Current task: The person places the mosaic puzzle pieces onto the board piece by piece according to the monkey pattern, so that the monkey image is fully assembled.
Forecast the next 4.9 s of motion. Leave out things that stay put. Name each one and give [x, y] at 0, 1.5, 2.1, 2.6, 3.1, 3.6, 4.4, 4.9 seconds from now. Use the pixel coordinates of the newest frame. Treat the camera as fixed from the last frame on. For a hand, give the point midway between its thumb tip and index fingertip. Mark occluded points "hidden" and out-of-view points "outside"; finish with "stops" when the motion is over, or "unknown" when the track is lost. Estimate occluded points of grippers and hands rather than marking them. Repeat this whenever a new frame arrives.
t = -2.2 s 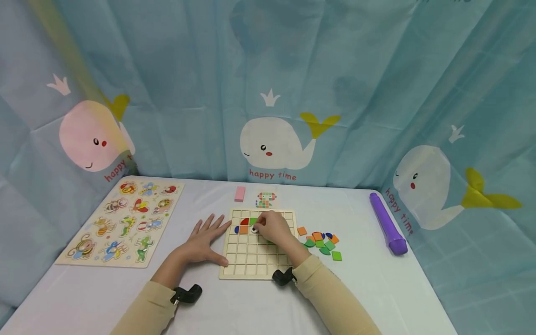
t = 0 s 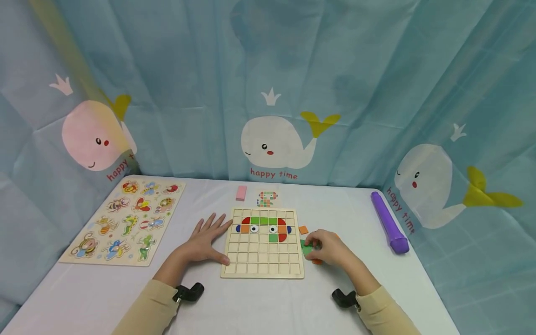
light green square tile: hidden [318, 239] [311, 231] [285, 229] [263, 236] [253, 237] stops
right hand: [301, 254] [319, 242] [304, 231] [282, 229] [260, 234] [249, 237] [264, 232] [292, 231]

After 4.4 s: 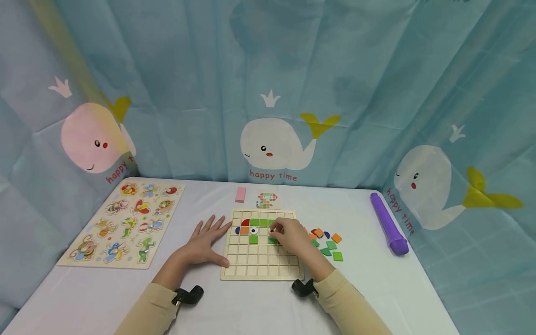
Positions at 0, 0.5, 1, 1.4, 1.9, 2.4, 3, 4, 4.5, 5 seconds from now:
red quarter-circle tile: [314, 232] [314, 232] [314, 232] [315, 233] [308, 228] [289, 221] [264, 227] [244, 237] stops
right hand: [264, 234] [291, 233] [311, 234] [313, 235] [304, 231] [281, 227] [258, 230] [237, 239] [247, 236] [270, 233]

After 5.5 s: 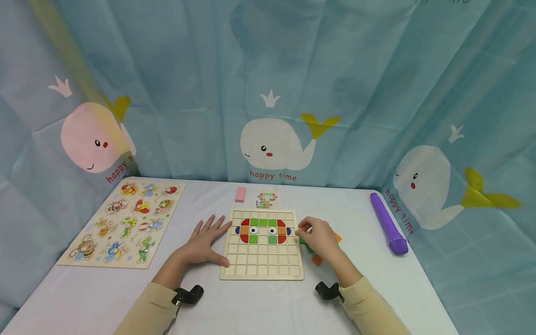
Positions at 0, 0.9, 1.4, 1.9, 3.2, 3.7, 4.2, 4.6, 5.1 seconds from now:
orange square tile: [329, 231] [330, 230] [329, 228] [318, 226] [273, 239] [257, 245] [252, 249] stops
right hand: [292, 233] [327, 231] [327, 232] [315, 230] [270, 240] [254, 245] [248, 249] [251, 247] [270, 243]

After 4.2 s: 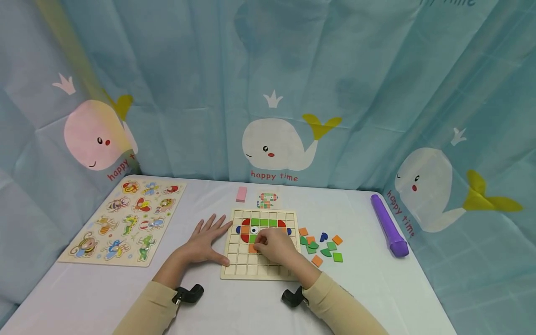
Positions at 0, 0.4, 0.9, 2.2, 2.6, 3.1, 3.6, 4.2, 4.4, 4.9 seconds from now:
orange square tile: [317, 261] [317, 261] hidden [317, 263] [317, 261] [301, 253] [283, 240] [264, 246] [263, 246] [262, 249]
right hand: [248, 249] [251, 247] [271, 243] [307, 257] [308, 259] [297, 254] [275, 244] [258, 246] stops

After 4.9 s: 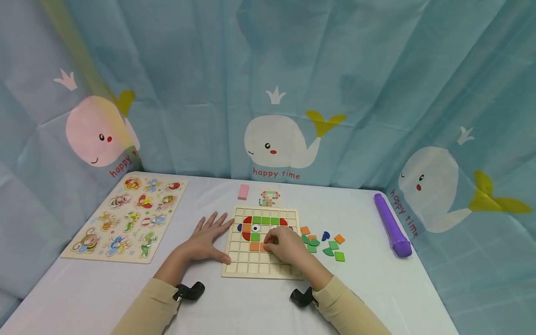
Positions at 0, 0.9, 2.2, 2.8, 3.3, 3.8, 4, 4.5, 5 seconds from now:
orange square tile: [305, 230] [304, 229] [299, 234] [283, 248] [269, 255] [264, 257] stops
right hand: [258, 248] [297, 231] [295, 238] [278, 250] [265, 256] [259, 258] [263, 256] [294, 242] [320, 237]

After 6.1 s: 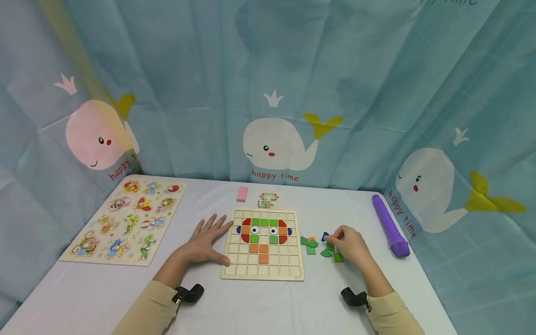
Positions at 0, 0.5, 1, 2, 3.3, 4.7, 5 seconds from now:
orange square tile: [338, 235] [319, 236] [294, 245] [262, 270] stops
green quarter-circle tile: [313, 244] [313, 244] [313, 244] [313, 244] [313, 244] [320, 244] [324, 242]
right hand: [327, 241] [308, 242] [290, 246] [257, 272] [271, 259] [311, 245] [315, 244]

